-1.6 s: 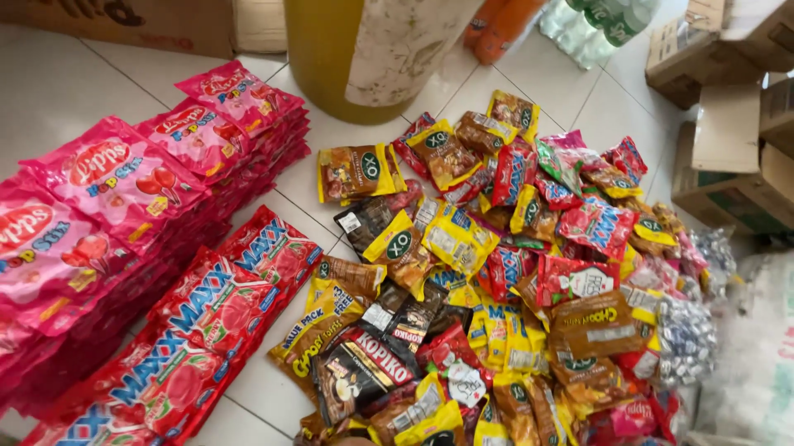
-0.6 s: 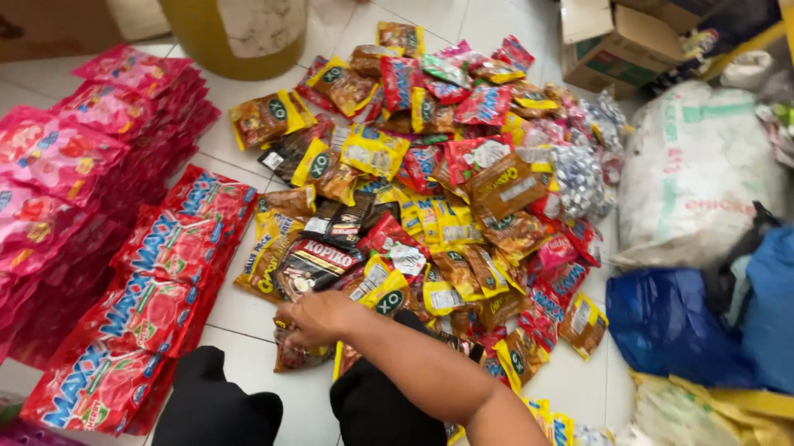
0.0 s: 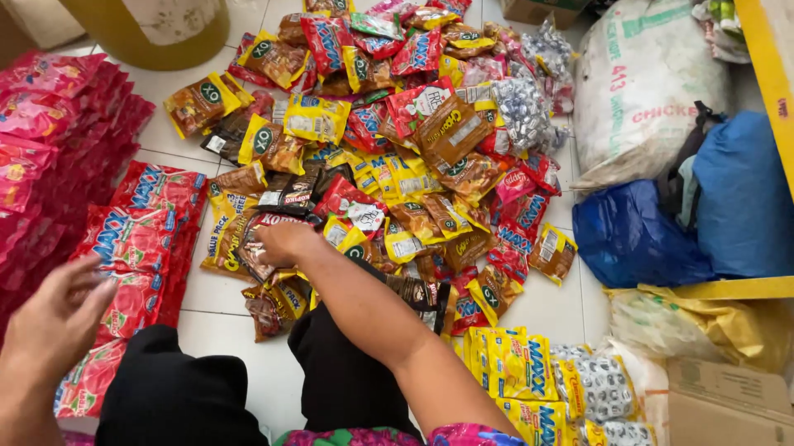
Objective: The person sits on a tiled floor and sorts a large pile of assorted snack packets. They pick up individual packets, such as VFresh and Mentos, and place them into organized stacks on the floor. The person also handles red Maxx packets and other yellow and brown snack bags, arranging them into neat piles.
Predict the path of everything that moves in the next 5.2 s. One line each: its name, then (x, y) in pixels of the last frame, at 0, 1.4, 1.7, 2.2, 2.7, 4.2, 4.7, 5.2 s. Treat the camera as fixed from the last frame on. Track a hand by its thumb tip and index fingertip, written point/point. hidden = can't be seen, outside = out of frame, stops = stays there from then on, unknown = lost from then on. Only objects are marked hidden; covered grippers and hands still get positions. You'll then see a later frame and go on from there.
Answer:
red Maxx candy packet: hidden hidden hidden hidden (457, 261) (319, 210) (8, 282) (64, 313)
left hand: (118, 289)/(98, 265) (283, 254)/(278, 239) (324, 269)/(321, 262) (353, 280)/(351, 276) (442, 289)/(445, 284) (311, 228)/(315, 189) (98, 322)/(75, 285) (113, 287)/(106, 277)
right hand: (262, 262)/(260, 242) (444, 268)/(457, 263) (406, 271)/(424, 263) (427, 275)/(428, 268) (454, 283)/(448, 283) (357, 222)/(377, 189) (156, 251)/(152, 221) (157, 258)/(151, 253)

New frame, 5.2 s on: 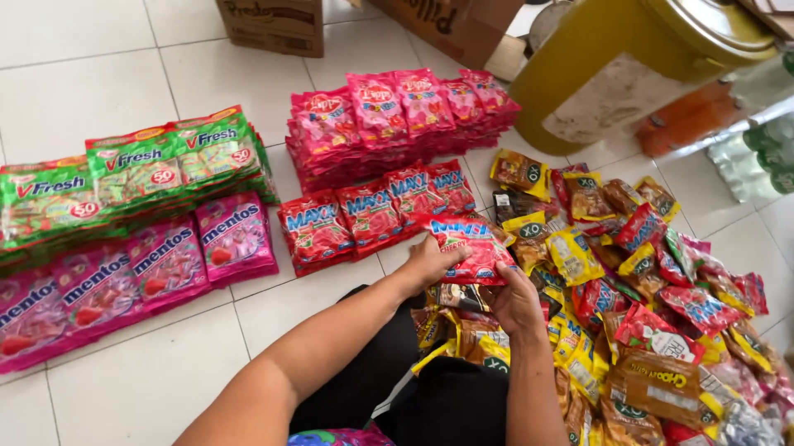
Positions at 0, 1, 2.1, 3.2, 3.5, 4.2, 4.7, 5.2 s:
red Maxx candy packet: (469, 248) (431, 242) (431, 209) (450, 199) stops
left hand: (470, 251)/(461, 237) (417, 252)/(410, 224) (439, 213)/(424, 200) (533, 317)/(543, 304) (507, 377)/(518, 366) (464, 345)/(475, 336) (468, 348)/(476, 339) (474, 345)/(484, 338)
right hand: (503, 265)/(499, 258) (452, 251)/(457, 238) (460, 208)/(465, 196) outside outside outside outside outside

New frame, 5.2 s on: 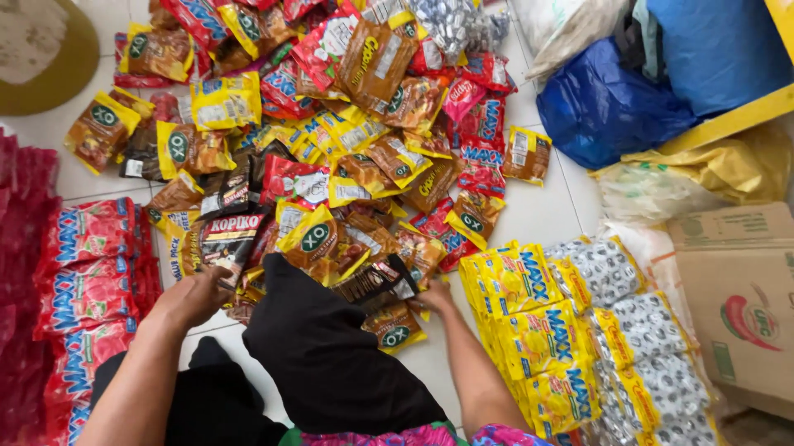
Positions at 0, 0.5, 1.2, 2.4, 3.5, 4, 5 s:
red Maxx candy packet: (443, 232) (443, 232) (456, 241) (347, 205) (84, 315) (38, 433) outside
left hand: (228, 295)/(229, 274) (221, 305)/(220, 286) (257, 281)/(258, 268) (312, 212)/(312, 187) (63, 392)/(48, 371) outside outside
right hand: (413, 290)/(423, 281) (456, 260)/(452, 266) (457, 259)/(458, 256) (385, 247)/(365, 214) (92, 362)/(61, 298) (47, 443)/outside outside

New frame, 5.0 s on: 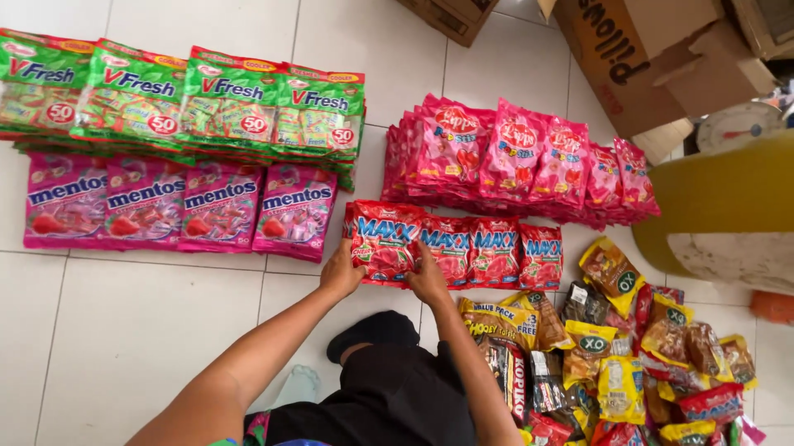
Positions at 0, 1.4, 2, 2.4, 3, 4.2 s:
red Maxx candy packet: (385, 242) (435, 299) stops
left hand: (365, 268)/(351, 245) (548, 388)/(559, 363) outside outside outside outside
right hand: (406, 274)/(422, 238) outside outside outside outside outside

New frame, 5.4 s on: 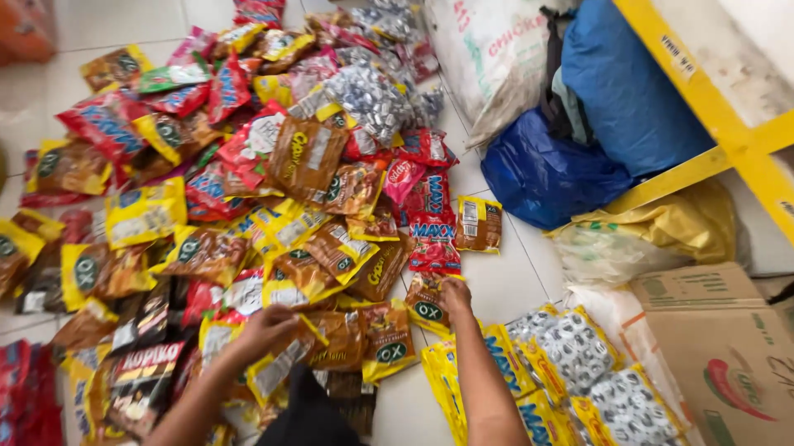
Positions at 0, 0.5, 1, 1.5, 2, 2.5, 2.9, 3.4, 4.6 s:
red Maxx candy packet: (433, 242) (436, 251) (441, 266) (411, 296) (320, 316) (126, 394) outside outside outside
left hand: (296, 324)/(295, 316) (424, 285)/(416, 267) (417, 275)/(414, 265) (376, 305)/(368, 287) (302, 319)/(299, 304) (39, 441)/(58, 414) outside outside outside
right hand: (441, 281)/(442, 280) (456, 258)/(468, 260) (448, 271)/(450, 271) (416, 311)/(423, 296) (332, 320)/(329, 300) (112, 393)/(98, 371) outside outside outside

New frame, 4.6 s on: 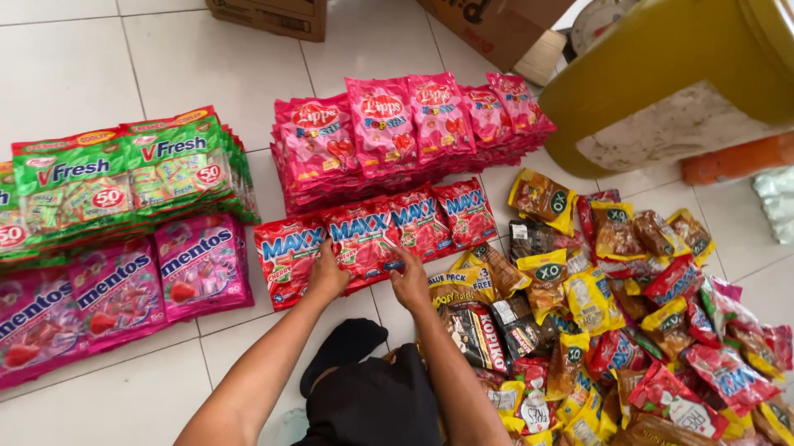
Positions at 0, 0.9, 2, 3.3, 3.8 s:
red Maxx candy packet: (365, 242) (388, 229) (388, 229) hidden hidden
red Maxx candy packet: (614, 356) (614, 356) (614, 356) (615, 369) (588, 380)
left hand: (348, 272)/(327, 239) (441, 295)/(438, 269) (543, 424)/(556, 405) (610, 394)/(596, 383) (610, 401)/(595, 391)
right hand: (392, 271)/(396, 245) (505, 377)/(504, 360) (602, 418)/(595, 397) (608, 409)/(612, 403) (618, 421)/(619, 425)

